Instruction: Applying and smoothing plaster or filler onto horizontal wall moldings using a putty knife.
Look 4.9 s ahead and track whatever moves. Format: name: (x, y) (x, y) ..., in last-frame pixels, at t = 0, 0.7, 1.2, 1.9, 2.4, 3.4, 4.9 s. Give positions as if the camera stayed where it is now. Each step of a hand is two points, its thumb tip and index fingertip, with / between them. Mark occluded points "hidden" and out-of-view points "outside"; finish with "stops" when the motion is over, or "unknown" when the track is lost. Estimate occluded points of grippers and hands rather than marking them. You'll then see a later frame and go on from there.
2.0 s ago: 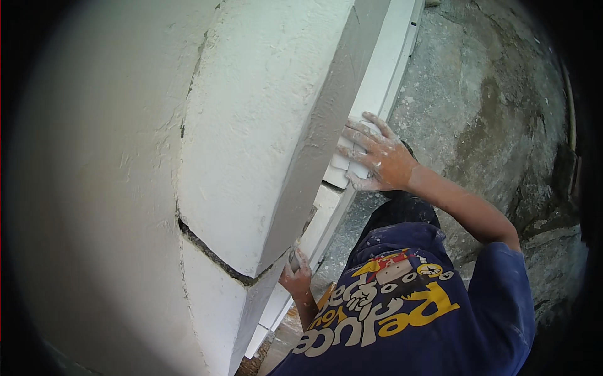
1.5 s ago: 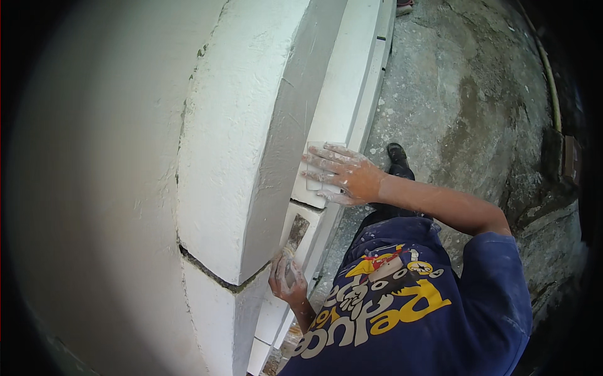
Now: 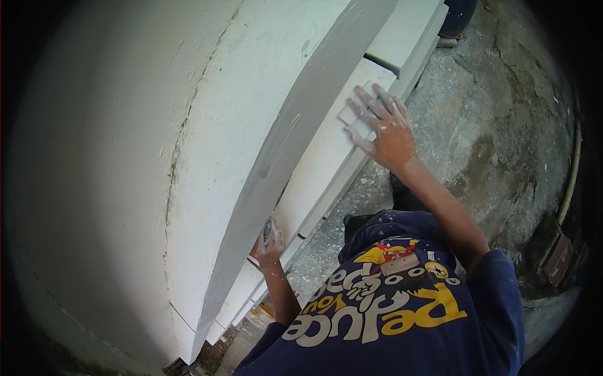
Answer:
metal putty knife: (271, 224) (280, 200) (291, 208) (303, 211) (309, 204) (325, 190) (348, 163)
folded white sandpaper: (363, 115) (374, 105) (355, 123) (432, 188) (438, 171) (451, 148) (449, 141)
left hand: (275, 222)/(266, 216) (279, 218)/(272, 207) (290, 230)/(283, 215) (294, 234)/(297, 212) (301, 229)/(304, 208) (322, 213)/(322, 195) (349, 189)/(346, 168)
right hand: (354, 130)/(350, 100) (363, 127)/(358, 99) (346, 134)/(344, 109) (435, 186)/(435, 180) (442, 169)/(443, 166) (455, 145)/(456, 143) (452, 138)/(453, 136)

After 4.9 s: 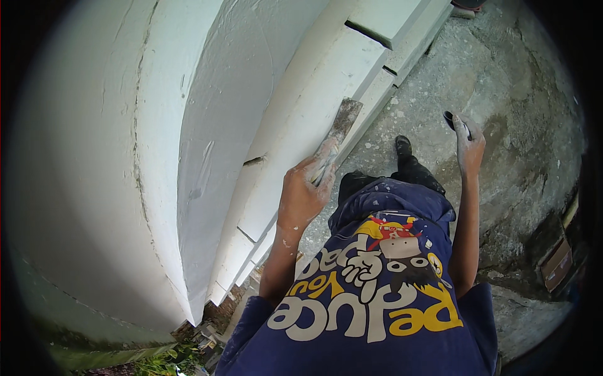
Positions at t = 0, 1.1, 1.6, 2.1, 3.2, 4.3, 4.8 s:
metal putty knife: (333, 141) (341, 107) (285, 170) (265, 207) (264, 217) (261, 208) (268, 201)
folded white sandpaper: (452, 121) (467, 141) (465, 107) (320, 155) (335, 127) (367, 77) (327, 139)
left hand: (332, 168)/(330, 145) (341, 134)/(338, 107) (288, 191)/(284, 170) (262, 219)/(256, 208) (262, 211)/(257, 197) (265, 219)/(253, 202) (270, 215)/(257, 203)
right hand: (456, 119)/(457, 116) (471, 139)/(472, 136) (463, 107)/(461, 91) (324, 160)/(308, 139) (343, 145)/(320, 113) (369, 108)/(346, 85) (351, 139)/(329, 119)

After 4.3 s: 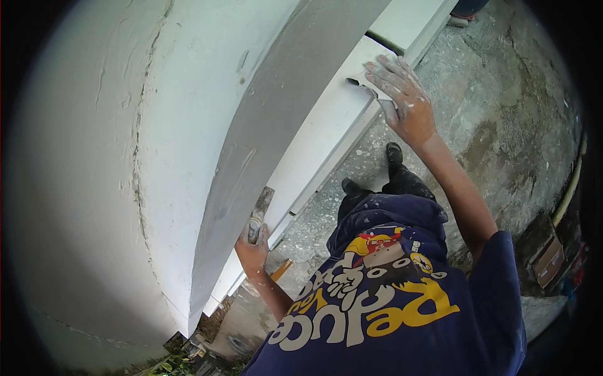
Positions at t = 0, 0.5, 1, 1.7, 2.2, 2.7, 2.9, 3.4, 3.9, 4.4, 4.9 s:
metal putty knife: (257, 217) (265, 211) (250, 248) hidden hidden hidden hidden (238, 253) (237, 246) stops
folded white sandpaper: (375, 86) (332, 147) (313, 192) (316, 174) (282, 235) (301, 197) (275, 232) (278, 226) (311, 166) (280, 197) (296, 163)
left hand: (262, 229)/(249, 211) (268, 225)/(254, 213) (251, 244)/(240, 231) (246, 248)/(243, 240) (250, 248)/(245, 241) (249, 254)/(237, 249) (245, 254)/(238, 246) (241, 260)/(234, 248) (242, 260)/(233, 244) (242, 257)/(232, 242) (242, 254)/(231, 241)
right hand: (374, 117)/(354, 93) (355, 148)/(336, 128) (344, 168)/(313, 160) (329, 167)/(307, 157) (299, 224)/(276, 217) (309, 198)/(286, 190) (289, 229)/(271, 221) (294, 224)/(275, 218) (315, 181)/(300, 169) (285, 208)/(274, 199) (304, 172)/(291, 155)

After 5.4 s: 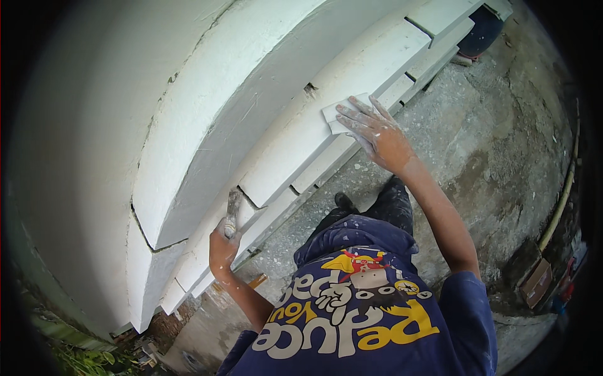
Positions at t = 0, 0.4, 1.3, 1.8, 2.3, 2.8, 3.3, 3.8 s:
metal putty knife: (232, 214) (326, 166) (350, 126) (347, 122) (367, 128) (360, 113) stops
folded white sandpaper: (345, 115) (377, 142) (378, 152) (387, 154) (405, 150) (380, 206) (375, 212) (354, 213)
left hand: (238, 231)/(232, 217) (347, 183)/(343, 165) (343, 119)/(365, 120) (346, 111)/(367, 125) (382, 128)/(375, 149) (354, 171)/(357, 190) (357, 179)/(356, 194) (339, 173)/(340, 192)
right hand: (360, 132)/(341, 115) (387, 154)/(373, 134) (361, 173)/(359, 133) (366, 176)/(360, 134) (392, 168)/(385, 141) (387, 142)/(376, 110) (379, 147)/(366, 109) (379, 147)/(362, 113)

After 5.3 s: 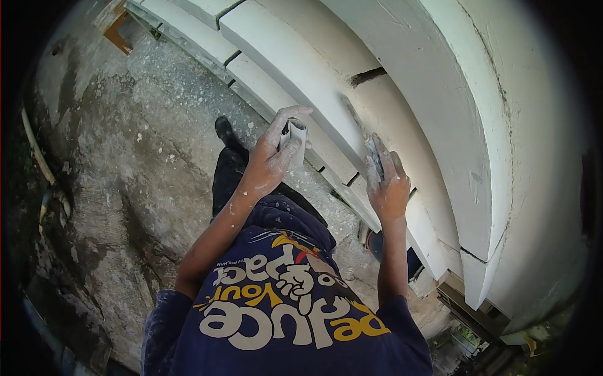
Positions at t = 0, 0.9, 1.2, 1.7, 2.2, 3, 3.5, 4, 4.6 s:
metal putty knife: (368, 141) (402, 127) (393, 127) (362, 136) (332, 124) (309, 82) (315, 77) (315, 87) (321, 89)
folded white sandpaper: (295, 141) hidden hidden hidden (322, 92) hidden hidden hidden hidden
left hand: (299, 144)/(310, 112) (393, 138)/(402, 100) (390, 143)/(396, 103) (347, 138)/(372, 123) (336, 112)/(337, 94) (342, 74)/(332, 62) (356, 71)/(343, 57) (341, 78)/(335, 64) (350, 75)/(340, 66)
right hand: (372, 164)/(378, 138) (387, 141)/(390, 136) (384, 146)/(388, 138) (347, 156)/(359, 133) (345, 114)/(322, 113) (332, 82)/(315, 75) (344, 78)/(321, 72) (342, 86)/(321, 85) (345, 86)/(320, 87)

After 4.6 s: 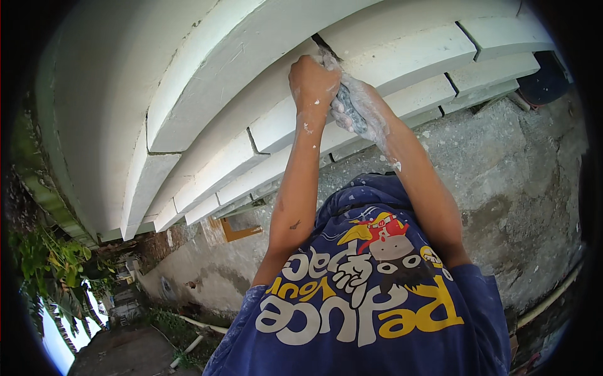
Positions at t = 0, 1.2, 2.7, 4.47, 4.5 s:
left hand: (331, 64)/(323, 70) (321, 51)/(311, 60) (326, 47)/(316, 54) (324, 63)/(314, 68) (322, 65)/(312, 69)
right hand: (337, 71)/(335, 92) (330, 67)/(323, 91) (340, 60)/(330, 77) (337, 78)/(332, 98) (336, 79)/(330, 99)

